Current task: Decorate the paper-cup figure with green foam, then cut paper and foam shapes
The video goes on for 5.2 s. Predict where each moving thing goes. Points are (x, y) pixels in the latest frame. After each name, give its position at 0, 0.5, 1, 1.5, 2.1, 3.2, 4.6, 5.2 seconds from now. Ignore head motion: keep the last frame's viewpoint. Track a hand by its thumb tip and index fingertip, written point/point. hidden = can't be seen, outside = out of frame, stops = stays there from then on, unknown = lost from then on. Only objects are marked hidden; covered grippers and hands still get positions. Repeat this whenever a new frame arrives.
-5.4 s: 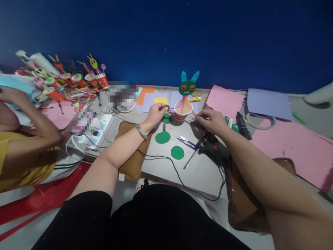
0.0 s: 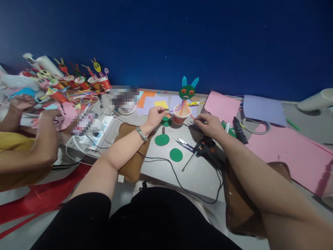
left hand: (170, 111)/(167, 112) (170, 112)/(168, 111) (169, 113)/(168, 112) (169, 114)/(170, 115) (173, 115)/(173, 117) (170, 111)/(168, 111) (170, 110)/(167, 107) (181, 125)/(179, 113)

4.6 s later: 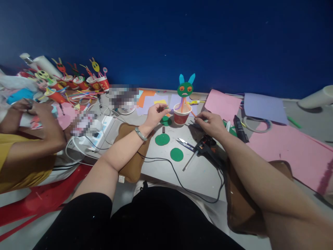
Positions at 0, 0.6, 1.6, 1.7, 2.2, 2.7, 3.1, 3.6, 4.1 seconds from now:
red paper-cup figure with green rabbit head: (182, 110) (181, 108) (177, 109) (177, 109) (179, 113) (182, 118) (182, 119) (183, 121) (181, 116)
left hand: (170, 109)/(167, 106) (181, 124)/(179, 112) (181, 121)/(179, 114) (181, 122)/(179, 114) (183, 126)/(182, 118) (184, 132)/(184, 125) (184, 133)/(182, 126) (183, 135)/(183, 127) (185, 129)/(183, 126)
right hand: (195, 119)/(195, 121) (193, 119)/(193, 121) (193, 116)/(193, 119) (193, 116)/(194, 120) (195, 114)/(197, 119) (192, 115)/(196, 120) (191, 116)/(196, 121) (189, 117)/(195, 122) (192, 115)/(195, 118)

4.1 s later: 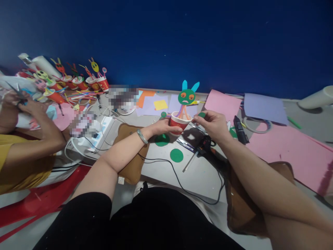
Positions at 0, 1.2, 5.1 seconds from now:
red paper-cup figure with green rabbit head: (181, 117) (178, 111) (138, 90)
left hand: (184, 130)/(183, 126) (182, 124)/(181, 115) (149, 95)/(139, 88)
right hand: (192, 116)/(195, 119) (200, 112)/(201, 108) (148, 104)/(147, 106)

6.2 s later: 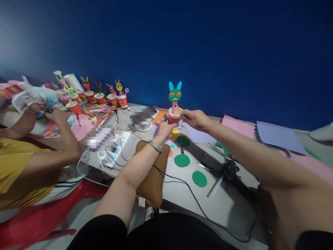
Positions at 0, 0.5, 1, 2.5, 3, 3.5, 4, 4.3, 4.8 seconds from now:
red paper-cup figure with green rabbit head: (175, 112) (183, 108) stops
left hand: (179, 123)/(173, 114) (175, 124)/(168, 117) (176, 124)/(169, 117) (181, 132)/(183, 132) (167, 157)/(170, 141) (156, 150)/(159, 135) (159, 149)/(161, 135) (160, 148)/(161, 134) (161, 146)/(162, 133)
right hand: (180, 117)/(179, 117) (183, 112)/(185, 109) (180, 111)/(182, 107) (217, 179)/(217, 182) (228, 192)/(231, 197) (224, 203)/(226, 210) (203, 215)/(200, 216) (196, 218)/(193, 210) (197, 220)/(190, 206)

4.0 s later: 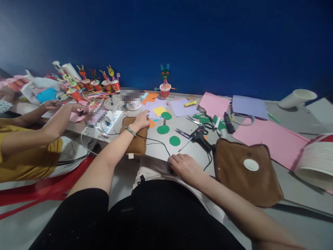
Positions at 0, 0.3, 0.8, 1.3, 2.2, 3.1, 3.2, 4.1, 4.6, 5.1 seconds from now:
black hot glue gun: (200, 135) (200, 135) (200, 135) (200, 135) (197, 135) (244, 128) (242, 129) (240, 126) stops
green foam circle: (175, 141) (175, 141) (175, 141) (175, 141) (176, 140) (166, 116) (165, 116) (156, 113) stops
brown cushion pad with white cap: (246, 171) (246, 171) (246, 171) (246, 171) (246, 171) (246, 171) (246, 171) (246, 171) (246, 176) (263, 181)
left hand: (147, 123)/(149, 112) (148, 122)/(150, 111) (149, 121)/(150, 111) (151, 120)/(150, 110) (175, 145)/(175, 138) (166, 126)/(169, 122) (169, 126)/(170, 121) (168, 126)/(170, 118) (168, 129)/(166, 129) (165, 128)/(163, 126)
right hand: (174, 163)/(173, 163) (170, 165)/(169, 161) (170, 166)/(167, 159) (171, 169)/(166, 159) (200, 142)/(205, 140) (239, 130)/(254, 136) (239, 132)/(251, 136) (213, 147)/(215, 144) (261, 154)/(265, 161) (281, 161)/(287, 164)

